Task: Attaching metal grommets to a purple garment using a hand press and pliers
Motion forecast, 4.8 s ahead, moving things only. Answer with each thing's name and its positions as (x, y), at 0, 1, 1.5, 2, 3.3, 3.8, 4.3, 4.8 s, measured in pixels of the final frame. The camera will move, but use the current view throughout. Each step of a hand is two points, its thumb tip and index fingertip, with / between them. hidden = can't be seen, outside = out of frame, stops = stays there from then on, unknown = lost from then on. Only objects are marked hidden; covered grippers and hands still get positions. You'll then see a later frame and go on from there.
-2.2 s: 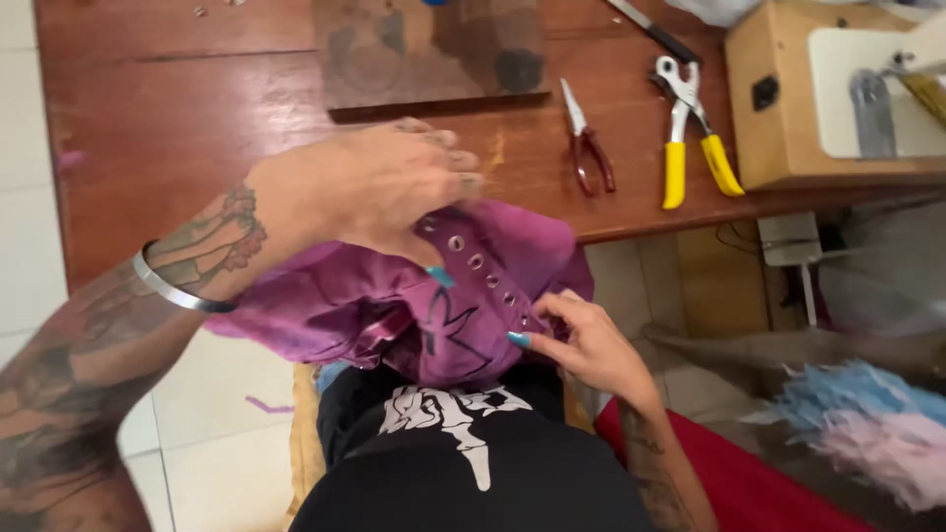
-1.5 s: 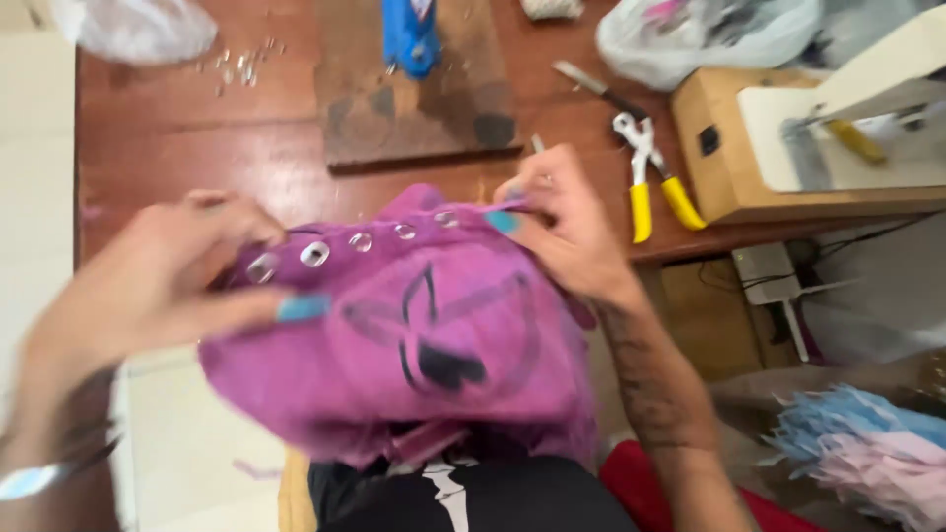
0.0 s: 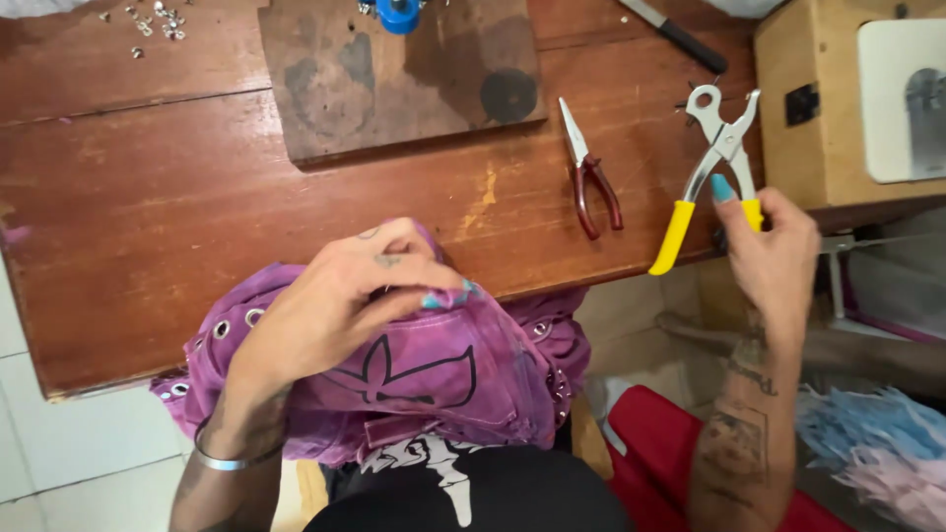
purple garment with grommets: (406, 362) (404, 359) (377, 384) (388, 382) (364, 383) (347, 409) (340, 384) (351, 390)
yellow-handled hole punch pliers: (717, 170) (703, 148) (738, 230) (668, 311) (531, 209) (542, 259) (553, 313) (564, 365)
left hand: (436, 298)/(463, 294) (400, 306)/(392, 295) (385, 318)/(379, 298) (442, 290)/(455, 274) (312, 328)/(321, 287) (87, 459)/(131, 446) (202, 504)/(222, 477) outside/(261, 500)
right hand: (725, 200)/(748, 234) (689, 166)/(755, 174) (710, 246)/(709, 238) (597, 351)/(639, 305) (590, 231)/(598, 130) (711, 141)/(709, 173) unknown

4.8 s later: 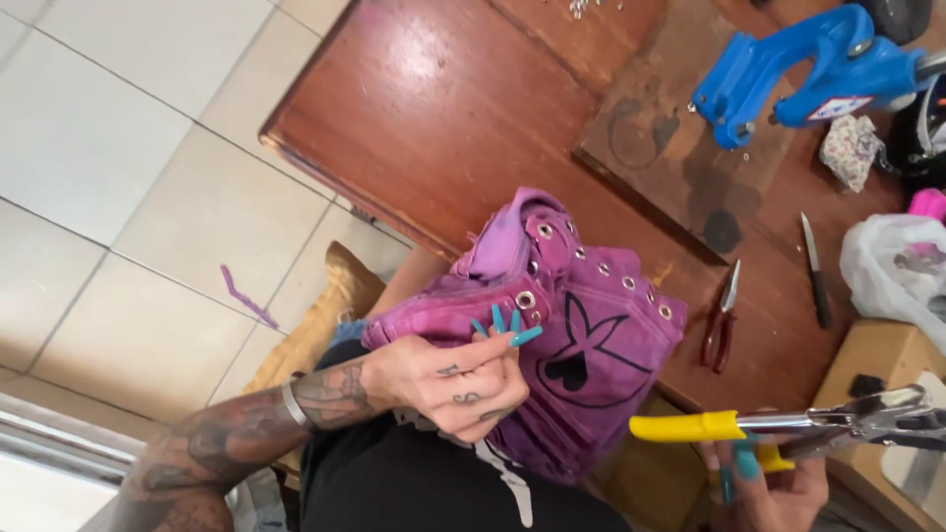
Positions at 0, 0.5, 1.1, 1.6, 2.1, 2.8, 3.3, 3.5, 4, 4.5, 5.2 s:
purple garment with grommets: (554, 332) (566, 332) (568, 337) (588, 344) (573, 343) (531, 332) (535, 329) (535, 330) (538, 328) (542, 330) (546, 331)
yellow-handled hole punch pliers: (783, 432) (770, 497) (871, 479) (880, 514) (773, 505) (753, 318) (733, 329) (732, 328) (731, 328) (726, 329) (720, 331)
left hand: (498, 374)/(506, 360) (672, 314)/(679, 258) (705, 338)/(682, 304) (706, 348)/(704, 345) (639, 343)/(638, 306) (633, 303)/(664, 303) (653, 303)/(659, 307) (667, 304)/(669, 321) (674, 299)/(676, 316) (678, 299)/(683, 316) (682, 302)/(683, 313)
right hand: (743, 450)/(758, 443) outside/(701, 480) (875, 514)/outside (909, 499)/outside (838, 491)/(873, 494) (884, 311)/(861, 263) (830, 356)/(831, 285) (821, 351)/(825, 289) (801, 349)/(820, 291) (810, 355)/(822, 306) (793, 337)/(822, 321)

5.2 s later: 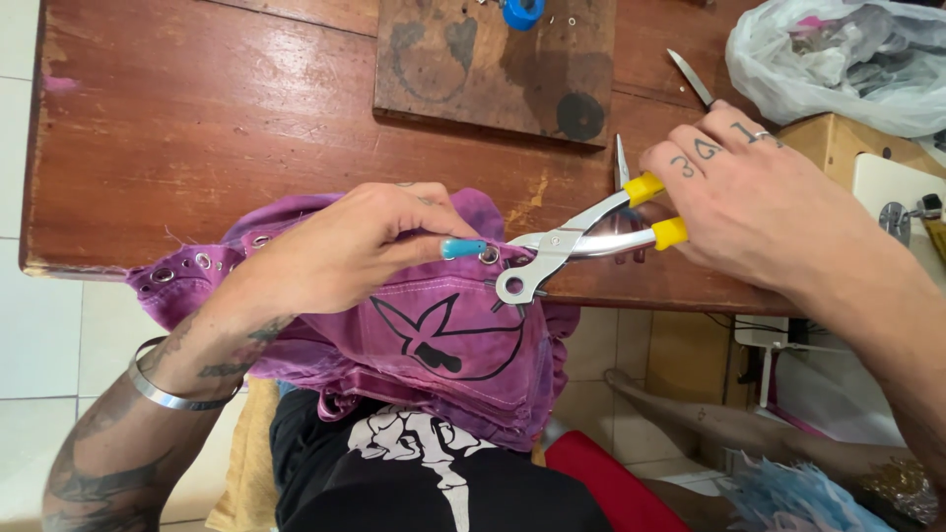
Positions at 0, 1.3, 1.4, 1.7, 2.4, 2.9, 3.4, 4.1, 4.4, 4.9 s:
purple garment with grommets: (399, 325) (373, 345) (371, 346) (373, 344) (374, 347) (373, 345) (360, 349) (341, 358) stops
yellow-handled hole punch pliers: (584, 236) (540, 225) (543, 227) (548, 231) (549, 236) (554, 238) (552, 209) (507, 218) stops
left hand: (470, 249)/(495, 254) (399, 285)/(440, 273) (400, 282)/(438, 271) (412, 280)/(441, 270) (406, 280)/(445, 274) (407, 292)/(433, 280) (356, 282)/(375, 270) (353, 283)/(362, 279) stops
right hand: (656, 209)/(676, 179) (633, 129)/(575, 109) (631, 145)/(582, 116) (600, 165)/(595, 128) (596, 168)/(609, 129) (595, 171)/(640, 138) (589, 141)/(602, 107) (558, 137)/(545, 111) (574, 122)/(564, 125) (594, 124)/(563, 118)

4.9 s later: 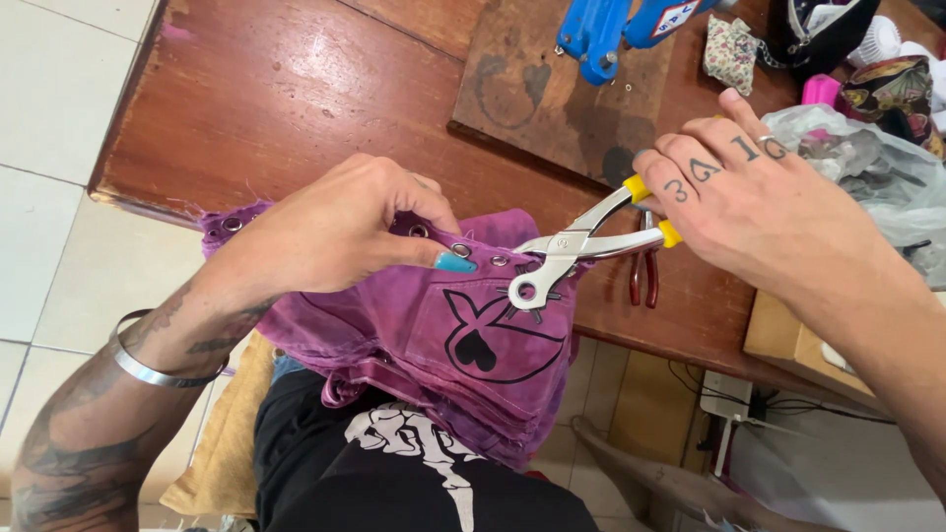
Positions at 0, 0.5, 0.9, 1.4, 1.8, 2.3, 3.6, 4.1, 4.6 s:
purple garment with grommets: (432, 325) (436, 323) (426, 327) (410, 329) (414, 330) (418, 328) (391, 336) (382, 338) (380, 336)
yellow-handled hole punch pliers: (591, 238) (596, 244) (591, 222) (555, 226) (557, 230) (562, 237) (529, 236) stops
left hand: (458, 259)/(462, 259) (463, 264)/(469, 263) (440, 258)/(451, 255) (432, 260)/(444, 254) (435, 262)/(447, 260) (430, 274)/(445, 263) (393, 267)/(419, 255) (375, 246)/(391, 215) (376, 247)/(387, 208)
right hand: (685, 168)/(660, 158) (676, 159)/(689, 172) (651, 173)/(635, 139) (637, 146)/(605, 133) (646, 147)/(616, 146) (649, 161)/(648, 164) (612, 155)/(582, 151) (576, 191)/(571, 154) (585, 178)/(583, 166)

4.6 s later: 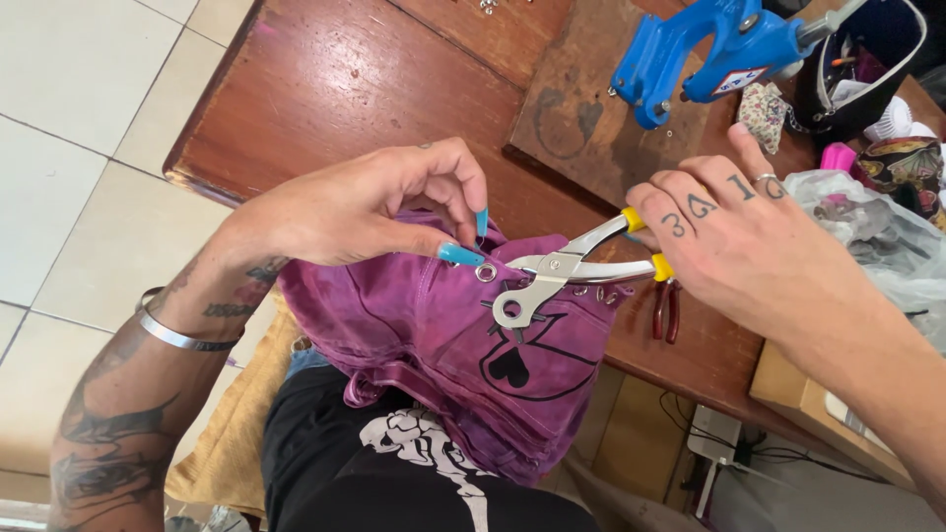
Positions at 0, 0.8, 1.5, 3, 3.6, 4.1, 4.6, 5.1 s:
yellow-handled hole punch pliers: (584, 263) (585, 263) (626, 300) (605, 301) stops
left hand: (460, 253)/(476, 218) (459, 257)/(475, 220) (462, 308)/(496, 281) (475, 313)/(504, 299) (473, 311)/(502, 296) (474, 309)/(504, 297) (474, 311)/(502, 296) (478, 313)/(507, 289)
right hand: (650, 211)/(651, 201) (675, 214)/(648, 197) (703, 236)/(700, 237) (680, 293)/(640, 238) (681, 288)/(650, 247) (688, 296)/(653, 253) (689, 291)/(652, 254) (688, 265)/(668, 241)

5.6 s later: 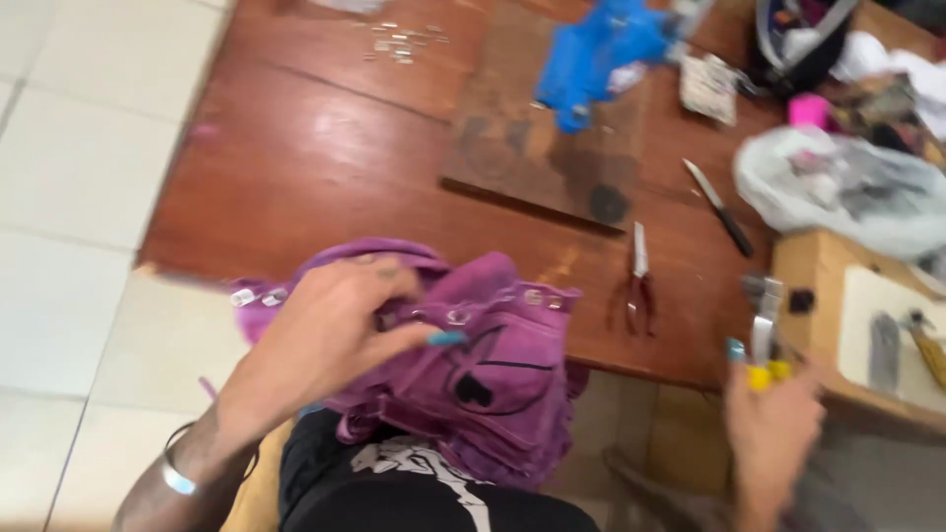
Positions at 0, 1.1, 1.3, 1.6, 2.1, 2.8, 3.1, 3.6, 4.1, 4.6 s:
purple garment with grommets: (436, 362) (388, 345) (388, 345) (388, 345) (388, 345) (388, 345) (388, 345) (388, 345) (429, 384) (427, 370)
yellow-handled hole punch pliers: (766, 340) (729, 293) stops
red-handled needle-nose pliers: (640, 281) (656, 269) (688, 296) (694, 316) (672, 312) (507, 313) (479, 312) (505, 312) (594, 315) (583, 299)
small metal grommet: hidden hidden hidden hidden hidden (434, 226) (445, 235) (454, 261) (601, 290) (601, 271)
left hand: (443, 341)/(424, 294) (561, 105)/(544, 74) (555, 102)/(539, 89) (533, 97)/(519, 101) (511, 56)/(500, 64) (413, 219)/(431, 234) (426, 228)/(442, 243) (438, 243)/(459, 248) (406, 331)/(416, 334) (453, 287)/(459, 281)
right hand: (740, 362)/(798, 358) (635, 275)/(655, 301) (663, 288)/(668, 308) (666, 310)/(667, 322) (642, 301)/(644, 320) (491, 344)/(477, 374) (463, 356)/(456, 388) (490, 337)/(499, 372) (546, 319)/(574, 330) (534, 307)/(548, 311)

